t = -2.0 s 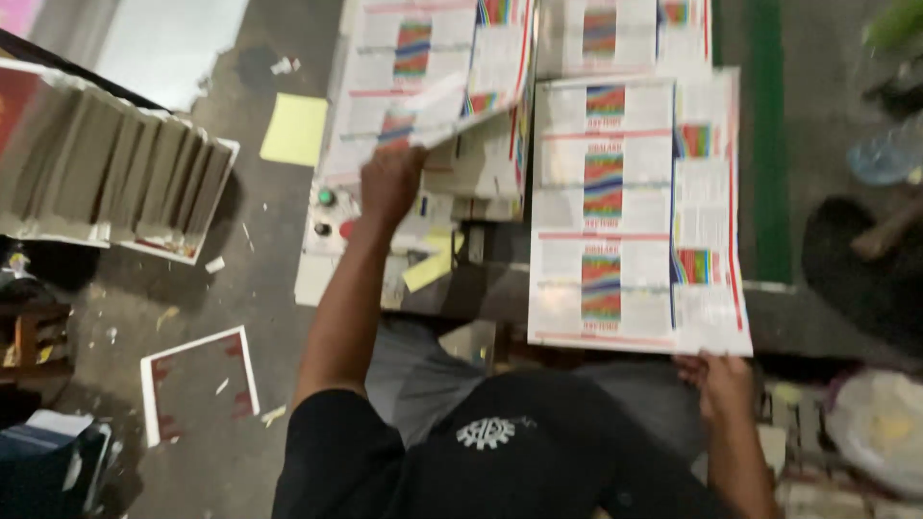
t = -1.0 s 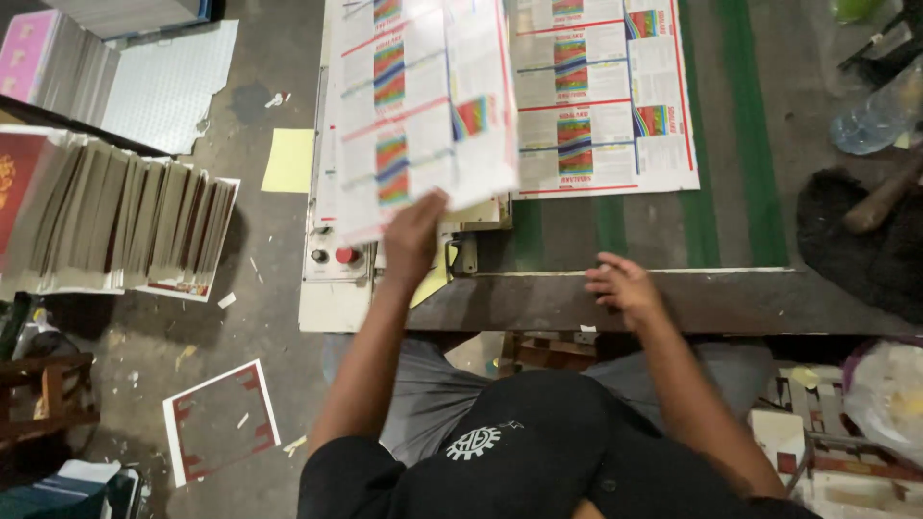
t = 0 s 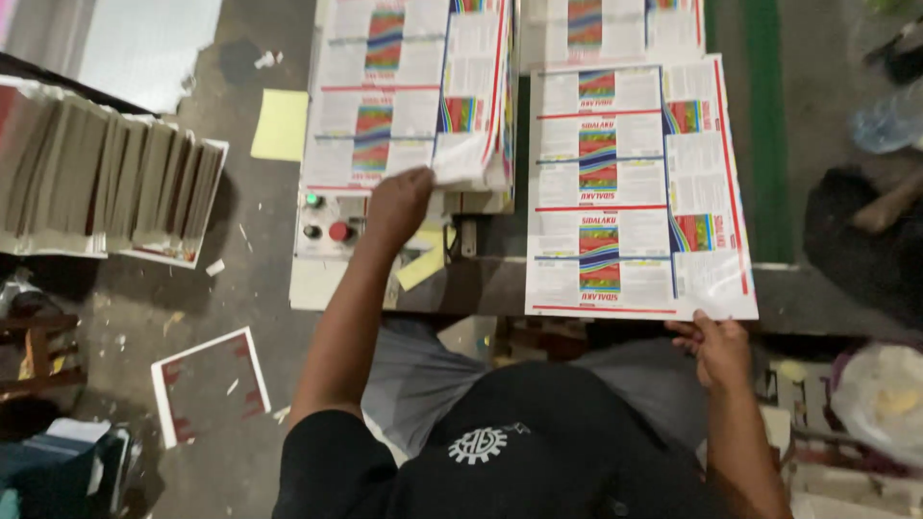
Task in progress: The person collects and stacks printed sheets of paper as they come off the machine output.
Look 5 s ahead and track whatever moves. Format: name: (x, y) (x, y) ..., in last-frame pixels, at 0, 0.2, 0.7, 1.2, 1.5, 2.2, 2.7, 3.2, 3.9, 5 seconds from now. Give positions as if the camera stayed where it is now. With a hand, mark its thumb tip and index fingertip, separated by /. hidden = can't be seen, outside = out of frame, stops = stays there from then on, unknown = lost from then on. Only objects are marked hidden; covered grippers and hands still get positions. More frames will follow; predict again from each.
printed label sheet: (635, 187) (619, 179) (630, 102) (622, 30) (622, 30) (622, 30) hidden hidden hidden hidden
printed label sheet: (407, 79) (415, 97) (404, 74) (352, 65) (435, 146) (638, 164) (632, 113) (598, 46) (598, 46) hidden
printed label sheet: hidden hidden hidden (460, 101) (460, 101) (409, 78) (420, 88) (438, 107) (614, 169) (604, 108)
printed label sheet: hidden hidden hidden hidden hidden hidden hidden (329, 152) (404, 114) (422, 120)
left hand: (427, 190)/(430, 181) (434, 192)/(427, 193) (411, 179)/(411, 180) (393, 156)/(397, 147) (553, 268)/(553, 243) (420, 198)/(420, 180) (414, 186)/(412, 177) (489, 233)/(499, 209) (443, 232)/(436, 195) (444, 222)/(448, 206)
right hand: (696, 312)/(691, 306) (683, 314)/(679, 308) (670, 227)/(673, 216) (623, 243)/(627, 222) (564, 248)/(557, 239) (709, 292)/(708, 281) (691, 215)/(689, 205) (598, 265)/(598, 248) (696, 294)/(690, 288) (631, 257)/(646, 231)

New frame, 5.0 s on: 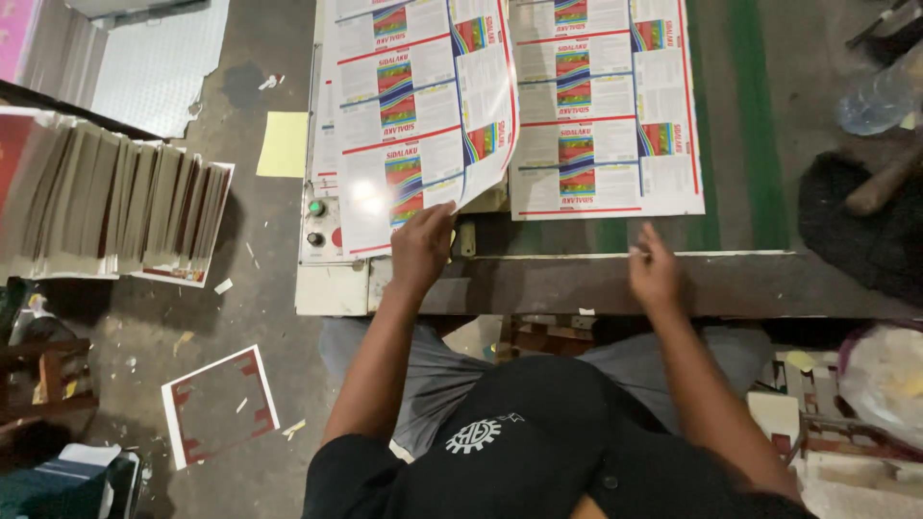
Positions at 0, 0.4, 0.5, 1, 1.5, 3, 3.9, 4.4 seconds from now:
printed label sheet: (603, 101) (607, 52) (607, 41) outside outside hidden hidden hidden
printed label sheet: (424, 118) (435, 116) (433, 116) (504, 122) (612, 137) (639, 18) hidden hidden
printed label sheet: hidden outside outside outside outside (506, 102) (601, 118) (599, 27)
printed label sheet: hidden hidden hidden hidden hidden (360, 71) (401, 72) (431, 78)
left hand: (448, 218)/(451, 202) (462, 235)/(463, 218) (459, 238)/(460, 221) (551, 255)/(554, 232) (469, 187)/(433, 150) (528, 205)/(526, 196) (437, 165)/(437, 161) (479, 184)/(479, 176)
right hand: (634, 249)/(649, 222) (593, 171)/(613, 144) (595, 160)/(617, 131) (568, 247)/(563, 239) (674, 257)/(670, 249) (602, 219)/(599, 214) (672, 238)/(668, 229) (628, 239)/(625, 228)

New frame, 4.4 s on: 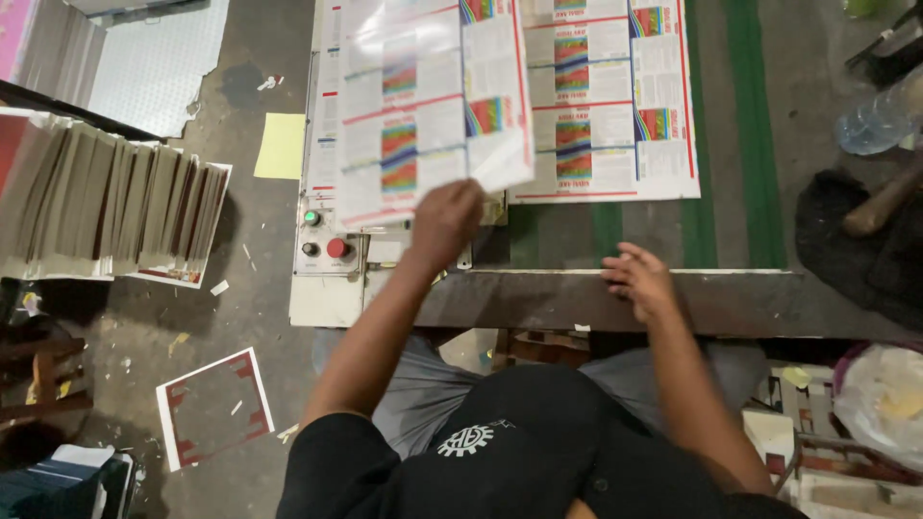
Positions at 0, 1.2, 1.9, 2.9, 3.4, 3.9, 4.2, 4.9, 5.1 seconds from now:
printed label sheet: (433, 101) (618, 187) (593, 48) (593, 48) (593, 48) hidden hidden hidden hidden
printed label sheet: hidden (402, 92) (446, 134) (607, 195) (597, 180) (614, 114) stops
printed label sheet: hidden hidden (332, 112) (398, 99) (399, 99) (439, 126) (492, 158) (607, 190) (624, 200)
printed label sheet: hidden hidden hidden hidden hidden (337, 110) (337, 110) (337, 110) (387, 81)
left hand: (479, 203)/(479, 195) (427, 169)/(426, 170) (498, 235)/(499, 224) (441, 197)/(438, 179) (420, 158)/(419, 160) (483, 225)/(482, 218) (559, 282)/(558, 270) (446, 193)/(442, 173) (437, 183)/(436, 171)
right hand: (625, 255)/(622, 245) (700, 297)/(695, 292) (639, 256)/(637, 246) (704, 297)/(701, 292) (679, 288)/(677, 283) (654, 257)/(657, 246) (582, 274)/(571, 268) (698, 298)/(694, 297) (707, 312)/(702, 311)

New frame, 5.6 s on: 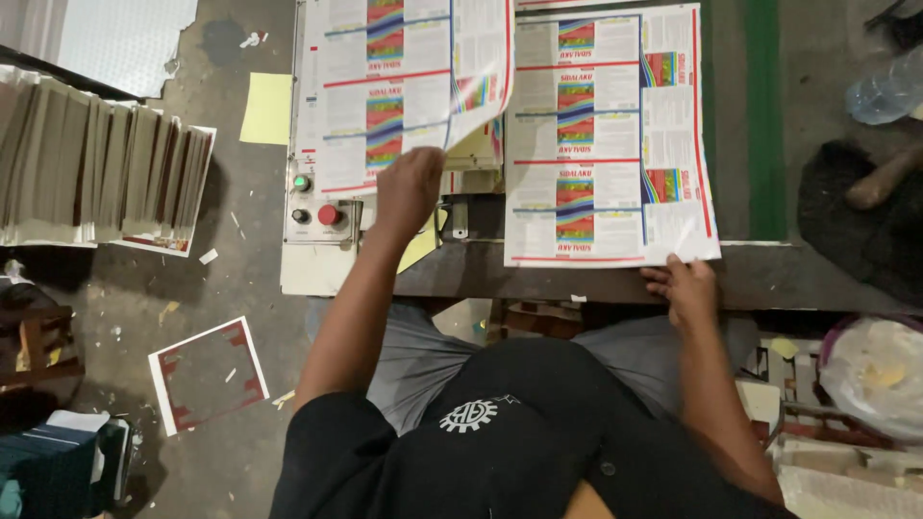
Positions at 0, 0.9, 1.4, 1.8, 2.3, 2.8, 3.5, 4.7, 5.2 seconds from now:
printed label sheet: (609, 137) (617, 34) (617, 34) hidden hidden hidden hidden hidden hidden
printed label sheet: (414, 72) (491, 153) (609, 165) (618, 177) (607, 106) (645, 71) hidden hidden hidden
printed label sheet: hidden (347, 23) (385, 81) (389, 88) (415, 99) (488, 139) (593, 174) (624, 60) (624, 60)
printed label sheet: hidden hidden hidden hidden hidden (338, 78) (392, 101) (405, 56) (506, 145)
left hand: (439, 159)/(439, 158) (542, 246)/(541, 238) (439, 162)/(433, 143) (409, 127)/(414, 128) (450, 183)/(449, 177) (561, 269)/(562, 255) (443, 160)/(440, 147) (445, 166)/(447, 159) (527, 232)/(523, 229)
right hand: (671, 255)/(669, 249) (604, 246)/(596, 243) (701, 280)/(698, 273) (705, 290)/(701, 285) (666, 211)/(662, 209) (581, 259)/(572, 249) (714, 293)/(710, 285) (651, 264)/(648, 250) (609, 247)/(600, 242)

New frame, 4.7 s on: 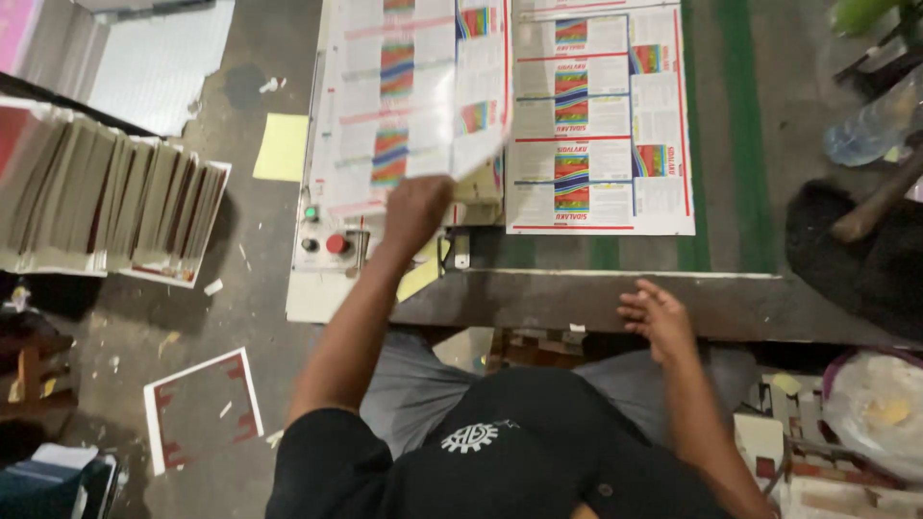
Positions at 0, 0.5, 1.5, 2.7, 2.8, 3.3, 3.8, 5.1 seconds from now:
printed label sheet: (415, 94) (505, 175) (602, 202) (651, 92) (651, 92) (651, 92) hidden hidden
printed label sheet: hidden (360, 86) (407, 128) (539, 183) (565, 189) (622, 210) (604, 162) (622, 75)
printed label sheet: hidden hidden hidden (376, 110) (376, 110) (410, 118) (437, 131) (602, 201)
left hand: (448, 194)/(450, 187) (525, 258)/(520, 255) (430, 188)/(430, 182) (493, 223)/(495, 201) (464, 199)/(456, 177) (430, 208)/(428, 188) (448, 218)/(447, 209) (458, 219)/(431, 183)
right hand: (645, 294)/(641, 281) (603, 276)/(594, 271) (675, 318)/(672, 310) (633, 290)/(626, 284) (653, 300)/(646, 292) (686, 332)/(681, 327) (648, 269)/(645, 263) (691, 323)/(687, 316)

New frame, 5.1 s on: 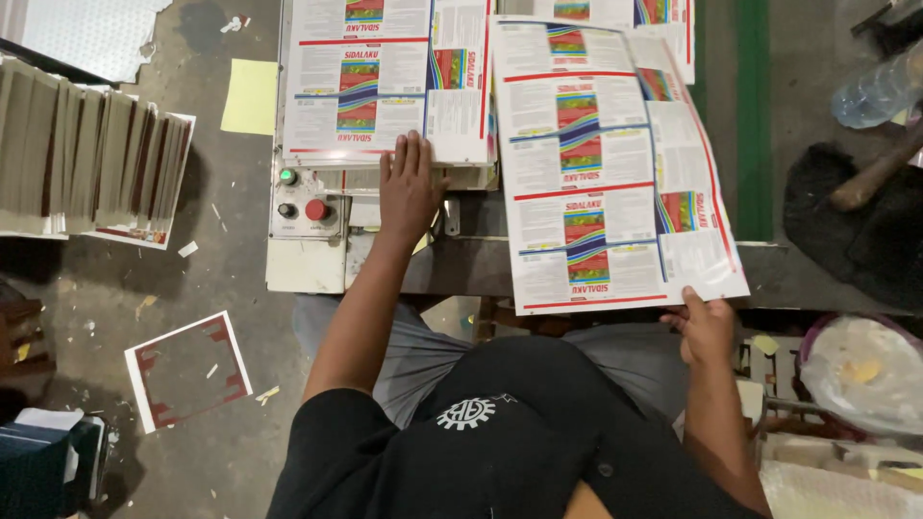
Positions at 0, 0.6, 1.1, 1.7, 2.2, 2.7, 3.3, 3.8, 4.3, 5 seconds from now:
printed label sheet: (609, 166) (608, 144) (659, 77) (659, 77) (659, 77) hidden hidden hidden hidden hidden
printed label sheet: (389, 65) (417, 86) (455, 115) (564, 147) (631, 168) (609, 149) (627, 68) (627, 68) (627, 68) hidden
printed label sheet: hidden hidden (344, 67) (344, 67) (412, 63) (411, 65) (398, 60) (497, 126) (617, 145) (607, 138)
printed label sheet: hidden hidden hidden hidden hidden hidden hidden (344, 72) (396, 70) (400, 71)
left hand: (451, 180)/(421, 141) (440, 176)/(440, 170) (514, 230)/(512, 218) (463, 174)/(463, 151) (446, 163)/(439, 140) (444, 174)/(440, 167) (427, 138)/(428, 126) (550, 257)/(548, 236) (462, 192)/(450, 149) (443, 175)/(443, 165)
right hand: (687, 288)/(684, 281) (656, 263)/(653, 253) (603, 254)/(602, 240) (660, 265)/(650, 260) (692, 296)/(685, 291) (664, 263)/(660, 255) (634, 265)/(630, 251) (589, 240)/(582, 231) (689, 274)/(680, 269) (675, 250)/(668, 245)

